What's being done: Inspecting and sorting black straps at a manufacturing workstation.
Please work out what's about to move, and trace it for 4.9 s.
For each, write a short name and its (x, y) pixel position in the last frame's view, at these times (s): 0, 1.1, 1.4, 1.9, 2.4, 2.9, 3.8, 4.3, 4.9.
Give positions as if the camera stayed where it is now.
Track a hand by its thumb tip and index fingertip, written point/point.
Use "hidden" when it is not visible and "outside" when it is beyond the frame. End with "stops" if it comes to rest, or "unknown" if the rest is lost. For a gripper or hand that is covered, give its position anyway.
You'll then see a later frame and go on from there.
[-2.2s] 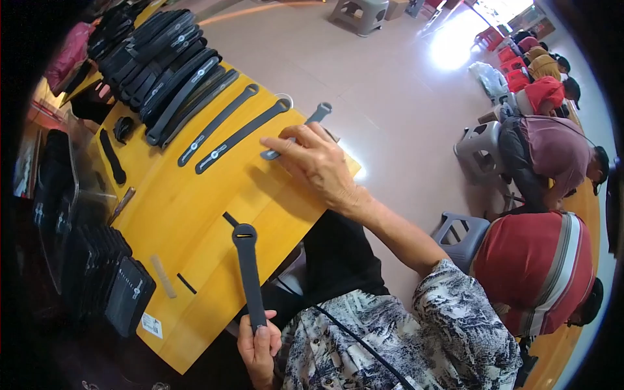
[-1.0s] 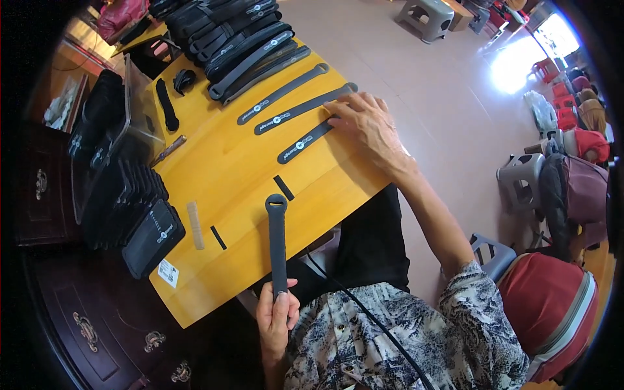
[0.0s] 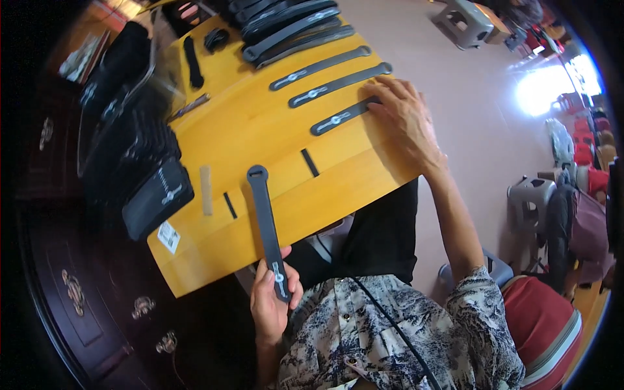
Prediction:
stack of black straps: (268, 232) (237, 205) (236, 204) (234, 203) (233, 200) (233, 203) (228, 204) (236, 201) (243, 206)
left hand: (266, 269)/(287, 249) (268, 226)/(259, 221) (268, 225)/(258, 220) (273, 224)/(256, 221) (279, 223)/(257, 221) (284, 235)/(260, 223) (286, 250)/(263, 226) (293, 251)/(274, 227) (296, 253)/(277, 228)
right hand: (376, 108)/(368, 91) (296, 254)/(292, 241) (299, 255)/(294, 242) (298, 253)/(294, 241) (301, 253)/(297, 240) (300, 249)/(300, 241) (298, 251)/(301, 243) (301, 248)/(307, 244) (309, 251)/(312, 245)

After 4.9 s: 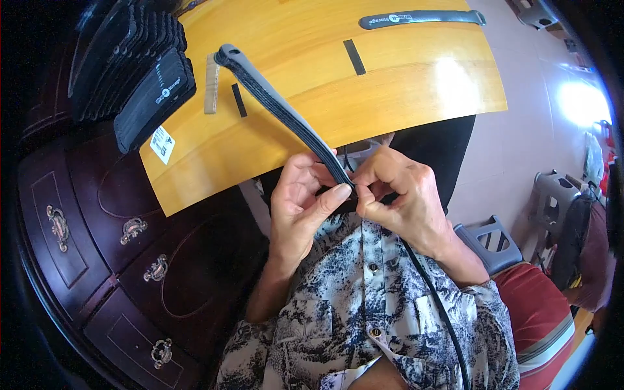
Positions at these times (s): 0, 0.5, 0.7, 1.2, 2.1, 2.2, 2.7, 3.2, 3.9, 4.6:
stack of black straps: (290, 119) (302, 118) (306, 118) (298, 127) (277, 113) (277, 111) (287, 120) (268, 132) (279, 107) (333, 76)
left hand: (348, 189)/(330, 154) (350, 188)/(334, 159) (348, 190)/(336, 155) (338, 183)/(331, 155) (343, 177)/(321, 154) (343, 175)/(321, 154) (342, 190)/(329, 155) (340, 194)/(333, 167) (342, 186)/(347, 170) (329, 197)/(347, 191)
right hand: (364, 191)/(370, 185) (354, 200)/(366, 192) (362, 197)/(371, 196) (354, 209)/(369, 194) (356, 191)/(357, 180) (357, 188)/(358, 178) (353, 192)/(363, 187) (348, 193)/(355, 184) (355, 186)/(355, 176) (375, 100)/(358, 93)

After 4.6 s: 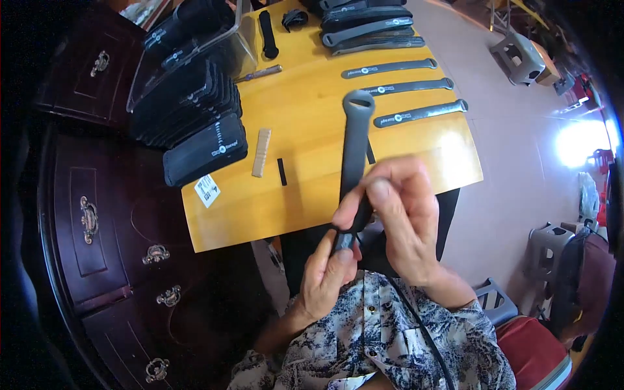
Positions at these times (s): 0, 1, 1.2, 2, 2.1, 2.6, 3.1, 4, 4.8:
stack of black straps: (353, 166) (294, 89) (296, 87) (307, 86) stops
black strap: (363, 214) (499, 223) (495, 218) (428, 185) (401, 178) (347, 168) (328, 179) (326, 161) (331, 160)
tan cardboard strip: (261, 152) (261, 152) (261, 152) (261, 152) (261, 152) (261, 152) (258, 154) (255, 130) (255, 130)
left hand: (345, 248)/(356, 247) (293, 95)/(292, 106) (296, 94)/(291, 99) (372, 230)/(381, 221) (345, 216)/(349, 209) (284, 193)/(288, 189) (266, 193)/(266, 193) (264, 174)/(261, 173) (266, 184)/(265, 183)
right hand: (377, 187)/(369, 183) (518, 159)/(521, 149) (511, 169)/(507, 155) (508, 137)/(489, 107) (474, 131)/(451, 105) (414, 160)/(414, 161) (395, 176)/(398, 180) (396, 164)/(399, 169) (395, 148)/(402, 153)

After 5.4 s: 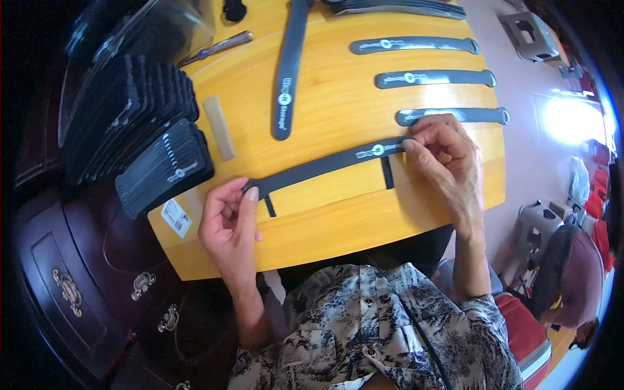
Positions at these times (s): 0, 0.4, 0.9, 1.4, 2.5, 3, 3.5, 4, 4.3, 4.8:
black strap: (456, 115) (456, 115) (456, 115) (456, 115) (456, 115) (456, 115) (456, 121) (485, 174) (427, 190) (399, 198)
left hand: (253, 192)/(244, 181) (254, 189)/(246, 179) (253, 188)/(246, 178) (255, 186)/(250, 181) (336, 209)/(316, 160) (333, 207)/(312, 159) (377, 190)/(369, 137) (378, 215)/(372, 170) (345, 233)/(346, 203) (317, 236)/(318, 228)
right hand: (410, 146)/(417, 147) (410, 147)/(418, 150) (407, 148)/(417, 148) (407, 146)/(418, 142) (373, 212)/(374, 148) (464, 140)/(463, 109) (464, 128)/(458, 106) (482, 176)/(477, 166) (444, 182)/(433, 173) (428, 184)/(422, 175)

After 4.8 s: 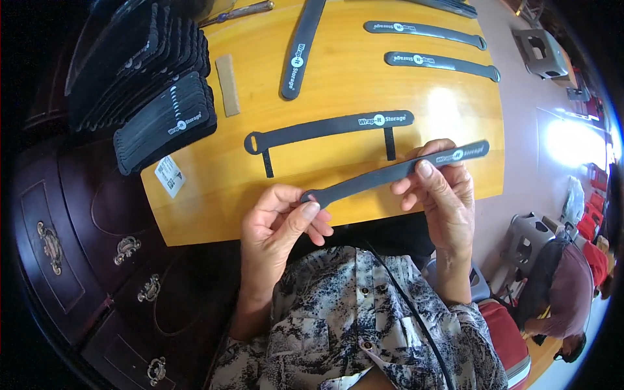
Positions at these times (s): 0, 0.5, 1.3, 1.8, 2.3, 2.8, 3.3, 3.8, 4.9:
black strap: (398, 172) (347, 160) (331, 149) (329, 151) (328, 152) (322, 156) (338, 155) (342, 154) (333, 135)
left hand: (310, 204)/(311, 198) (262, 182)/(261, 176) (253, 168)/(241, 160) (251, 168)/(240, 164) (250, 169)/(240, 167) (245, 168)/(235, 165) (256, 166)/(246, 166) (260, 165)/(251, 169) (267, 177)/(255, 149)
right hand: (429, 160)/(422, 152) (438, 153)/(426, 158) (425, 135)/(427, 143) (423, 138)/(425, 146) (418, 139)/(420, 146) (411, 145)/(416, 151) (419, 147)/(425, 153) (420, 145)/(428, 151) (400, 162)/(409, 141)

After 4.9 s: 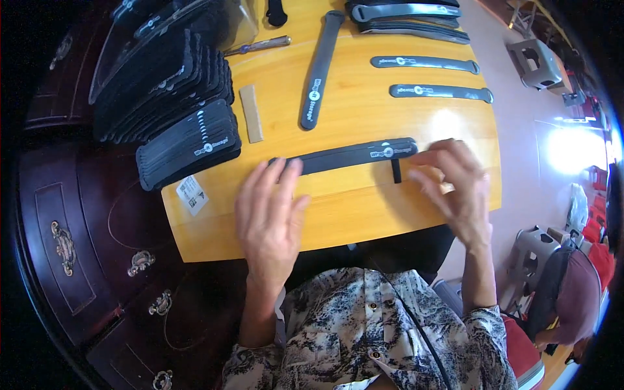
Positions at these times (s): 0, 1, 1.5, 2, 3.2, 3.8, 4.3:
black strap: (445, 92) (445, 92) (448, 101) (497, 194) (375, 202) (369, 196) (371, 196)
left hand: (293, 189)/(283, 161) (341, 197)/(341, 154) outside outside/(488, 383) (291, 223)/(285, 210) (289, 213)/(279, 205) (294, 212)/(281, 205)
right hand: (413, 175)/(420, 156) (446, 117)/(443, 86) (455, 108)/(450, 91) (501, 189)/(497, 179) (459, 198)/(463, 197) (459, 189)/(462, 191) (458, 189)/(463, 192)

